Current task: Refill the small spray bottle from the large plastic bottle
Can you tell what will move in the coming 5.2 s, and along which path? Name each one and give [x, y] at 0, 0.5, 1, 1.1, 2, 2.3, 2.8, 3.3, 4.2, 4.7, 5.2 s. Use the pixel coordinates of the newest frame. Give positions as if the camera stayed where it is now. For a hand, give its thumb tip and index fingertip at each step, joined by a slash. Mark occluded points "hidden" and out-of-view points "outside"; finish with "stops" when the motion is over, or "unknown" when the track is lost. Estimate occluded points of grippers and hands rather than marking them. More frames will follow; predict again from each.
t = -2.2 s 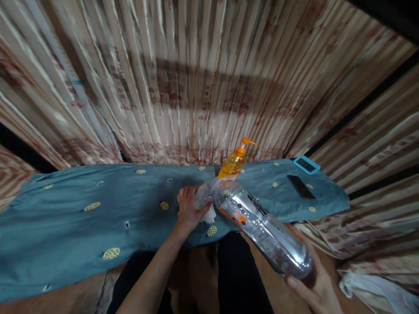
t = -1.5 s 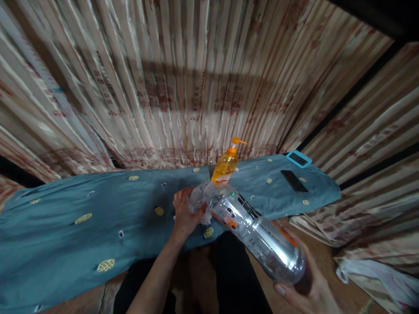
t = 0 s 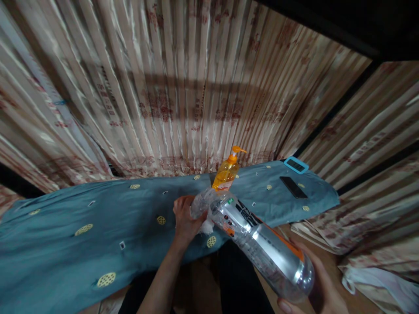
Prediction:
large clear plastic bottle with silver label: [262, 245] [263, 245] [264, 245] [264, 246] [265, 246] [266, 245] [265, 243] [266, 242] [266, 241] stops

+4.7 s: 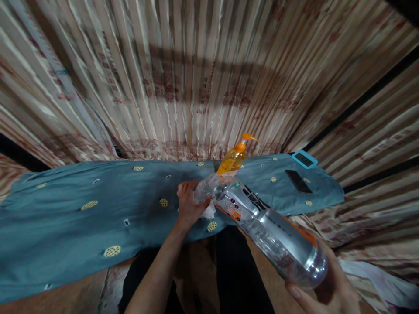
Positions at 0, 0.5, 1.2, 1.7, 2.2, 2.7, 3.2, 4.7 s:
right hand: [285, 268]/[304, 233] [288, 269]/[304, 233] [289, 266]/[309, 230] stops

